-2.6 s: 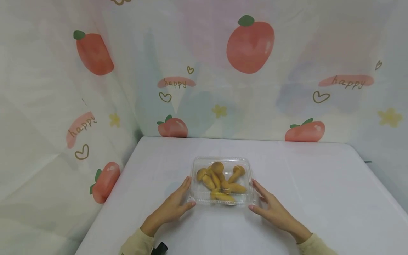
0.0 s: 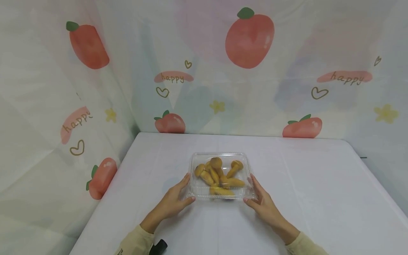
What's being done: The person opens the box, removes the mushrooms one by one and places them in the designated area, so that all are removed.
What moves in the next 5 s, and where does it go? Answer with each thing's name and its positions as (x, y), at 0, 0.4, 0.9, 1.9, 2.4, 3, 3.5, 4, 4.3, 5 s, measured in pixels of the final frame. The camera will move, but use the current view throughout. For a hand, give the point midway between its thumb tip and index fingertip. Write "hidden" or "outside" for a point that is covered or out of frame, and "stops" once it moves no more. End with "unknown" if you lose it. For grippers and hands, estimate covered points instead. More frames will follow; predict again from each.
left hand: (199, 185) (200, 185) (200, 183) (199, 183) (200, 183) (199, 180) (198, 168) (196, 159) (197, 155) (200, 150)
right hand: (253, 185) (254, 185) (254, 184) (254, 186) (258, 184) (262, 181) (266, 172) (263, 161) (262, 158) (261, 153)

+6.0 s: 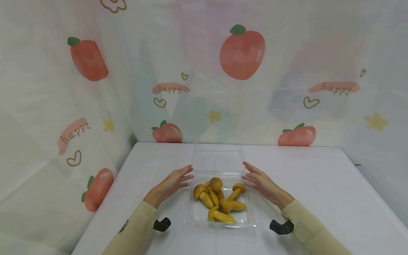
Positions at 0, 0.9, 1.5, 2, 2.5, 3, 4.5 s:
left hand: (198, 166) (191, 176) (195, 191) (197, 198) (197, 200) unknown
right hand: (251, 167) (254, 172) (258, 174) (256, 176) (253, 178) (246, 180) (233, 206)

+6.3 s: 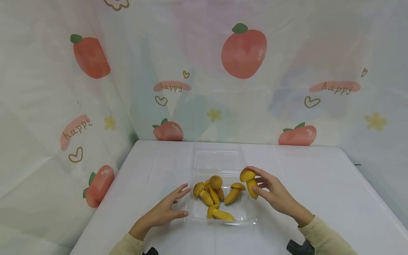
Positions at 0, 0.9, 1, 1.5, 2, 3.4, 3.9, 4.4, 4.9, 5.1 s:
yellow mushroom with brown cap: (250, 183) (262, 173) (263, 172) (265, 172) (262, 177) stops
right hand: (255, 177) (268, 168) (269, 167) (272, 166) (268, 172) (267, 177) (273, 173) (264, 169) (252, 176) (248, 181)

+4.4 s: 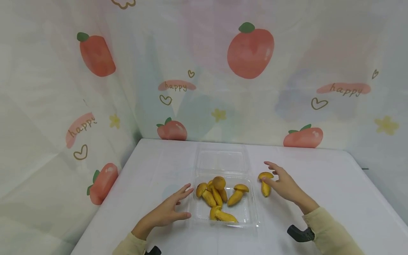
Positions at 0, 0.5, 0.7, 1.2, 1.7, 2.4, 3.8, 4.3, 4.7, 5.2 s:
yellow mushroom with brown cap: (238, 194) (238, 194) (238, 194) (238, 194) (236, 197) (239, 202) (240, 196) (244, 183) (251, 179) (258, 180)
right hand: (269, 171) (256, 178) (252, 183) (247, 188) (246, 191) (247, 191) (249, 187) (252, 178) (259, 173) (264, 172)

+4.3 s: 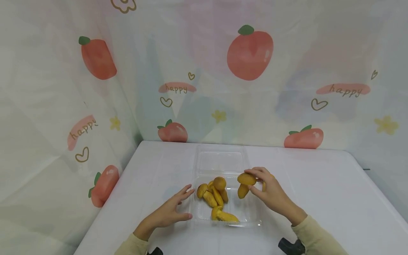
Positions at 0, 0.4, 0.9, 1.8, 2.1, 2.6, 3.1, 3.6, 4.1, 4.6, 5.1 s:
yellow mushroom with brown cap: (245, 184) (252, 180) (259, 181) (276, 179) (283, 179) (288, 180) (287, 184) stops
right hand: (253, 179) (260, 174) (265, 173) (283, 169) (289, 170) (294, 170) (292, 174) (291, 176) stops

